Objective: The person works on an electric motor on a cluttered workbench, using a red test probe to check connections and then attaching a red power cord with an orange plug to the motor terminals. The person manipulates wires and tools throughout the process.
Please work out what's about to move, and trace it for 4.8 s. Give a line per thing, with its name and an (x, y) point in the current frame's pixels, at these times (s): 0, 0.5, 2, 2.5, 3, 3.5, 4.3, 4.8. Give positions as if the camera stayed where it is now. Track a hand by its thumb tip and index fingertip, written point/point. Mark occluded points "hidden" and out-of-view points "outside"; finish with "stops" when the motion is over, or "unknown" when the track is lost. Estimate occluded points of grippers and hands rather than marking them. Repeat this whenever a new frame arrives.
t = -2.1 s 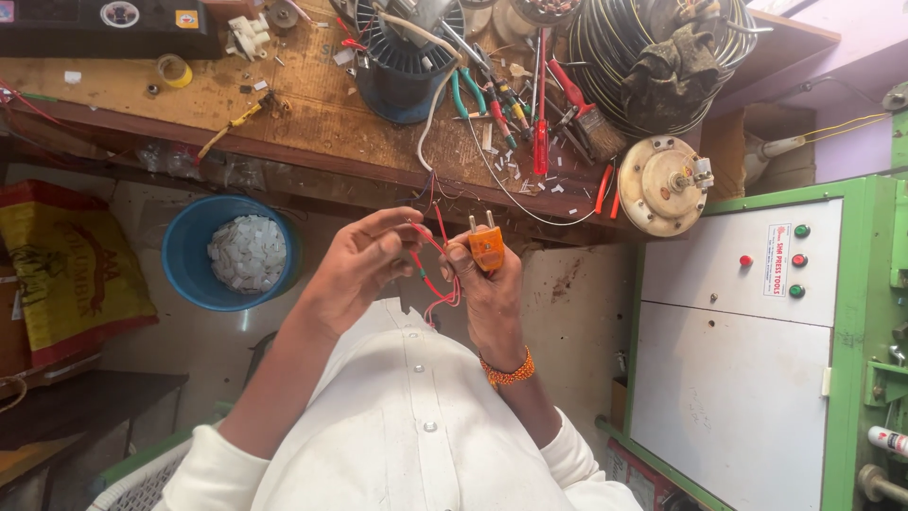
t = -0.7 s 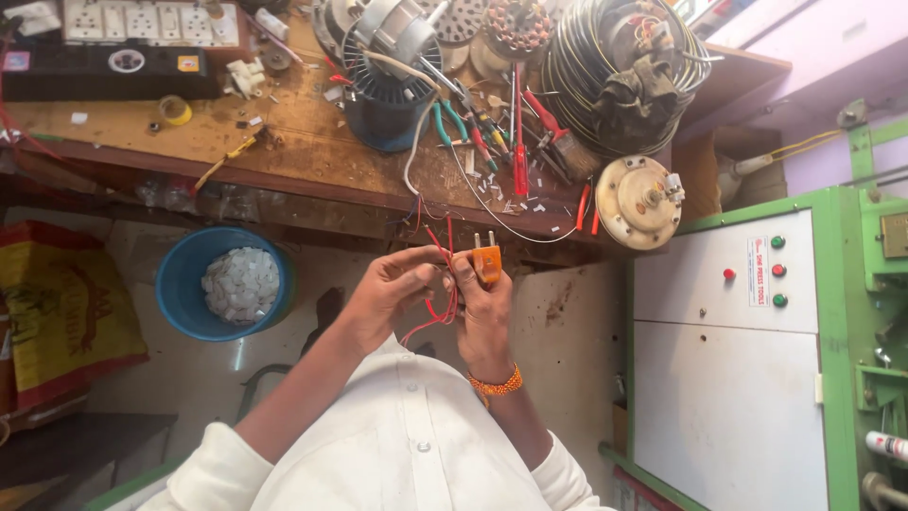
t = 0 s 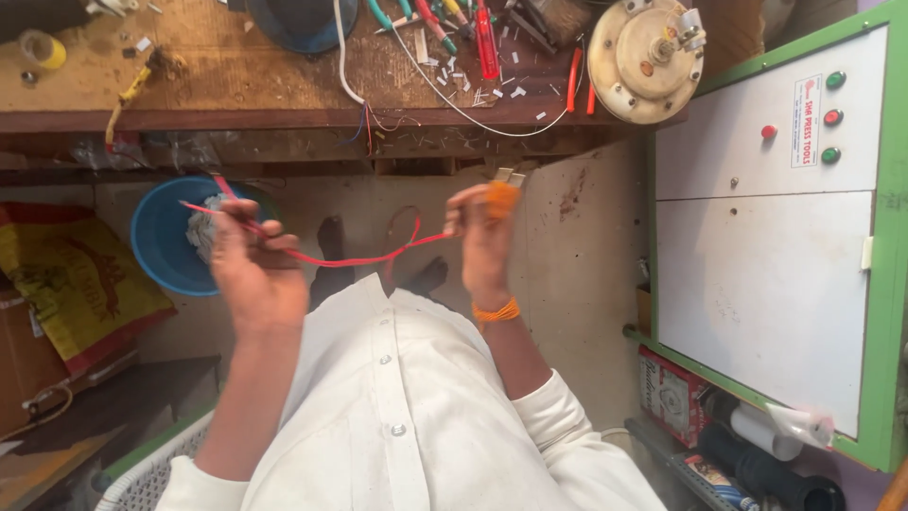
red power cord with orange plug: (499, 200) (682, 265) (479, 81) (480, 84) (482, 72) stops
white motor cable: (340, 50) (340, 50) (340, 50) (398, 20) (397, 9) (395, 7) (392, 4) (387, 5)
left hand: (210, 213)/(227, 206) (43, 214)/(51, 236) (359, 71)/(384, 94) (409, 69)/(414, 72) (421, 62)/(424, 62) (414, 46)/(421, 58) stops
right hand: (485, 197)/(468, 204) (672, 237)/(673, 235) (443, 80)/(436, 79) (429, 78)/(427, 84) (437, 67)/(430, 84) (435, 68)/(430, 76) stops

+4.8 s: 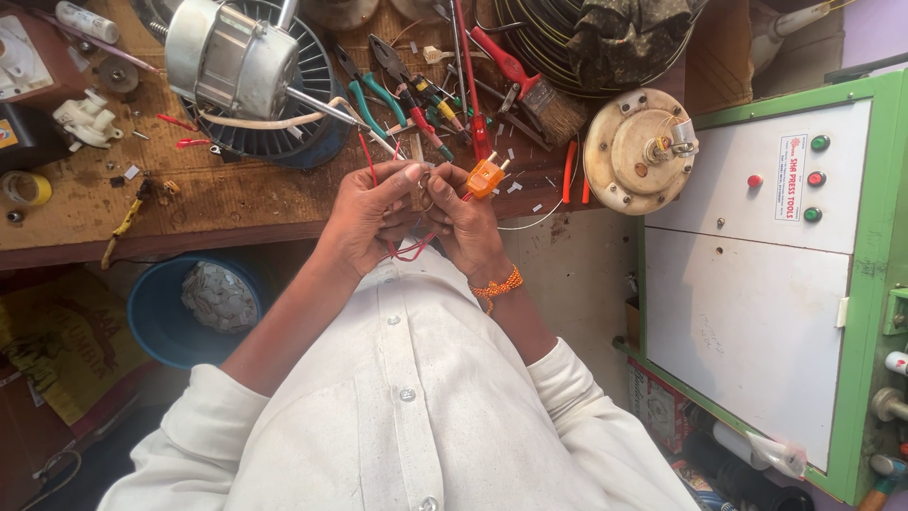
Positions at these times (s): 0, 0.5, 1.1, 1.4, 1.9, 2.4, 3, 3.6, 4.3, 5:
red power cord with orange plug: (484, 179) (483, 179) (481, 180) (480, 184) (480, 184) (482, 185) (486, 185) (492, 186) (495, 195) (494, 194)
left hand: (411, 170)/(422, 173) (413, 172)/(423, 175) (416, 174)/(424, 176) (418, 174)/(424, 180) (421, 182)/(429, 177) (422, 189)/(432, 181) (420, 187)/(432, 181) (415, 182)/(426, 173) (421, 185)/(422, 183) (362, 193)/(367, 176)

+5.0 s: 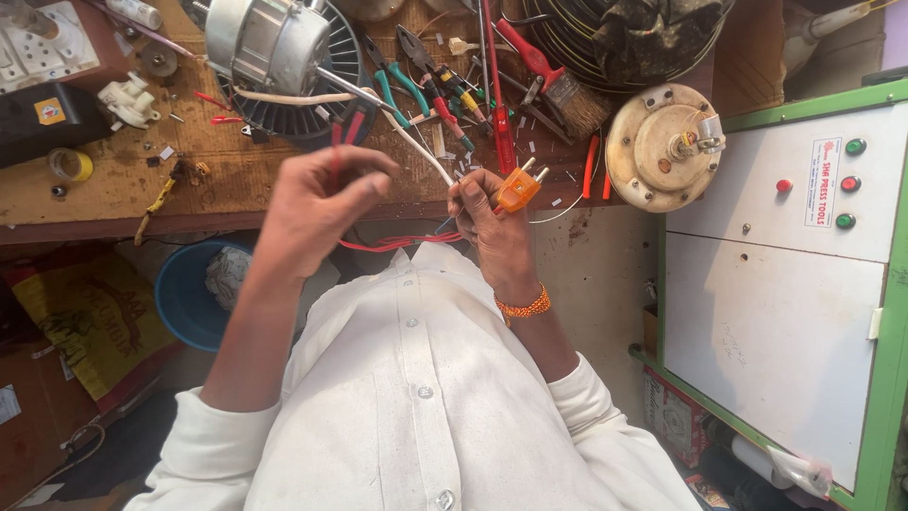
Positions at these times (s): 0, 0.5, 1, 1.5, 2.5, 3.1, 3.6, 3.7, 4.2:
red power cord with orange plug: (516, 190) (514, 193) (507, 191) (506, 190) (498, 188) (500, 189) (505, 192) (502, 191) (499, 196)
left hand: (387, 184)/(393, 168) (418, 186)/(437, 176) (418, 175)/(437, 180) (421, 175)/(441, 176) (428, 188)/(443, 178) (419, 172)/(437, 181) (424, 189)/(432, 184) (422, 192)/(428, 186) (421, 196)/(427, 193)
right hand: (470, 183)/(456, 196) (456, 184)/(450, 189) (451, 186)/(446, 191) (455, 184)/(448, 190) (458, 185)/(447, 199) (457, 188)/(447, 204) (447, 193)/(443, 198) (445, 195)/(442, 200) (443, 200)/(440, 207)

